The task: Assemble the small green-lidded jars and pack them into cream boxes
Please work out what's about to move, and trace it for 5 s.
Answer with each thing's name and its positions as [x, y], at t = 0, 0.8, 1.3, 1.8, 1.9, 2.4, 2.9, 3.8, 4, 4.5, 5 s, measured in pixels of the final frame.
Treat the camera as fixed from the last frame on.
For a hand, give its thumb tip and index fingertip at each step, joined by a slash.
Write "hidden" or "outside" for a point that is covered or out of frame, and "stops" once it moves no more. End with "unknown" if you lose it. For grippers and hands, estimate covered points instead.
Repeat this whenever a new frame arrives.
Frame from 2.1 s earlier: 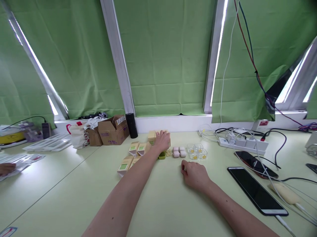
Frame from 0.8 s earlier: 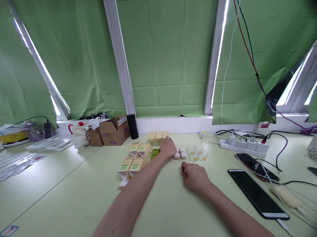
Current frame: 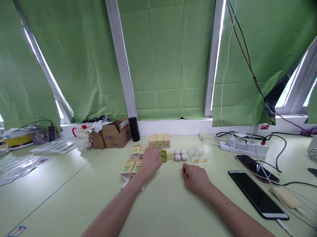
green square lid: [164, 159] [164, 160] [167, 164] [176, 166] [177, 165] stops
left hand: [159, 153]/[162, 152] [160, 167]/[163, 166] [161, 166]/[165, 169] [172, 170]/[174, 174] [172, 169]/[175, 171] [171, 171]/[174, 160] [171, 170]/[174, 161] [171, 163]/[172, 162] [171, 162]/[172, 165] [169, 164]/[172, 164] [170, 168]/[174, 158]
right hand: [187, 174]/[186, 174] [178, 176]/[178, 171] [181, 175]/[179, 171] [179, 172]/[178, 163] [179, 171]/[178, 162] [179, 169]/[178, 159] [179, 171]/[179, 157] [179, 171]/[178, 156] [180, 170]/[176, 157] [178, 170]/[176, 159] [178, 168]/[178, 160]

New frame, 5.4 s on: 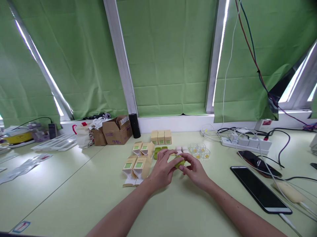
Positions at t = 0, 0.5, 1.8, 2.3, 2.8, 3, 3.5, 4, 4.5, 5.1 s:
green square lid: [180, 162] [166, 151] [171, 154] [174, 158] [175, 158] [176, 159] [178, 161] [178, 163] stops
left hand: [173, 166]/[183, 160] [167, 156]/[165, 146] [171, 160]/[169, 149] [174, 163]/[173, 153] [175, 164]/[173, 153] [176, 165]/[175, 154] [177, 168]/[178, 157] [178, 169]/[179, 158] stops
right hand: [179, 165]/[178, 156] [181, 165]/[174, 161] [181, 161]/[178, 159] [187, 153]/[187, 159] [184, 158]/[184, 155] [183, 159]/[183, 157] [184, 162]/[180, 160] [184, 162]/[180, 164] [184, 163]/[181, 164] [184, 164]/[181, 167]

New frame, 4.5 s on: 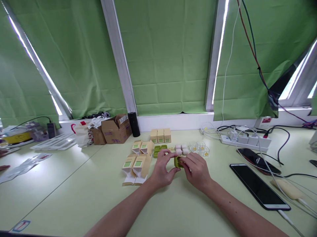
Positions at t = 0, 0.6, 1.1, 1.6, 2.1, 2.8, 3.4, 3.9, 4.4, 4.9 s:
green square lid: [177, 162] [178, 163] [176, 159] [180, 158] [179, 159] [178, 159] [179, 159] [181, 156] [180, 157] [178, 158]
left hand: [178, 168]/[179, 157] [179, 169]/[180, 157] [175, 164]/[176, 154] [175, 160]/[175, 154] [175, 159]/[175, 162] [174, 159]/[175, 162] [174, 158]/[173, 163] [168, 154]/[169, 160] [175, 163]/[175, 152] [175, 163]/[176, 153]
right hand: [183, 161]/[180, 163] [183, 162]/[180, 166] [185, 164]/[179, 156] [185, 163]/[179, 152] [183, 163]/[180, 153] [182, 163]/[179, 153] [183, 163]/[179, 153] [184, 161]/[181, 152] [184, 162]/[180, 153] [184, 163]/[177, 159]

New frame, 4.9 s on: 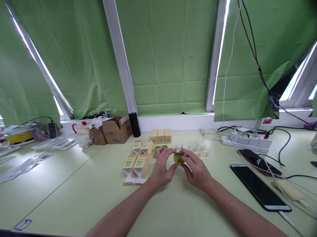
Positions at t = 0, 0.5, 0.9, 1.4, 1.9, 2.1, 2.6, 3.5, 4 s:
green square lid: [179, 158] [178, 158] [178, 157] [178, 157] [178, 156] [181, 153] [180, 158] [170, 148] [170, 152]
small cream loop: hidden hidden hidden hidden hidden [178, 158] [181, 158] [164, 148] hidden
left hand: [176, 164]/[177, 154] [176, 164]/[176, 155] [176, 164]/[176, 154] [176, 163]/[175, 154] [176, 163]/[176, 153] [172, 160]/[175, 151] [175, 164]/[178, 151] [173, 154]/[168, 144] [175, 159]/[168, 148]
right hand: [184, 163]/[178, 159] [184, 163]/[176, 158] [184, 163]/[177, 159] [184, 163]/[176, 160] [184, 163]/[176, 158] [185, 157]/[180, 155] [186, 153]/[184, 161] [190, 155]/[188, 153] [189, 154]/[186, 150]

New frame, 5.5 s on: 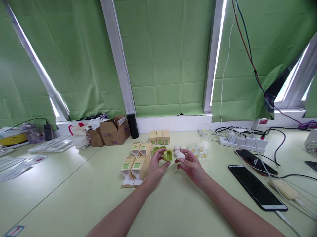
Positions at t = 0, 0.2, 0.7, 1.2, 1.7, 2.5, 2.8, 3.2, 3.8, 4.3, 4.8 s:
white jar insert: [180, 156] [181, 157] [179, 154] [176, 157] [177, 159] [177, 158] [178, 156] [176, 157] [175, 160] stops
left hand: [171, 162]/[167, 151] [171, 162]/[167, 151] [170, 162]/[167, 151] [172, 164]/[170, 152] [173, 166]/[172, 154] [174, 164]/[172, 154] [173, 162]/[172, 150] [172, 162]/[172, 150] [174, 160]/[174, 150] stops
right hand: [180, 160]/[181, 153] [178, 161]/[180, 154] [180, 156]/[179, 151] [176, 159]/[176, 155] [176, 160]/[175, 158] [176, 158]/[174, 153] [177, 156]/[176, 153] [176, 158]/[176, 155] [176, 164]/[172, 154] [177, 164]/[170, 157] [177, 164]/[170, 157]

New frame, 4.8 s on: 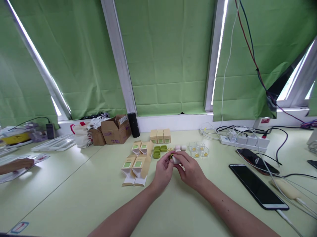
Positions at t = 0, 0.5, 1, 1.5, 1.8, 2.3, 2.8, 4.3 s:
green square lid: [172, 158] [172, 159] [171, 159] [171, 159] [171, 158] [173, 155] [176, 153] [168, 153]
small cream loop: hidden hidden hidden hidden hidden [168, 155] [174, 159] hidden
white jar insert: [175, 160] [176, 160] [175, 160] [175, 159] [175, 159] [177, 155] [180, 151] [172, 154]
left hand: [174, 158]/[175, 151] [178, 161]/[176, 151] [177, 161]/[175, 151] [177, 160]/[175, 150] [178, 161]/[175, 150] [172, 157]/[170, 149] [170, 161]/[172, 150] [170, 152]/[171, 156]
right hand: [178, 163]/[171, 156] [178, 164]/[172, 156] [179, 163]/[172, 156] [179, 163]/[171, 155] [178, 164]/[173, 153] [178, 159]/[178, 150] [180, 154]/[178, 150] [198, 146]/[195, 145]

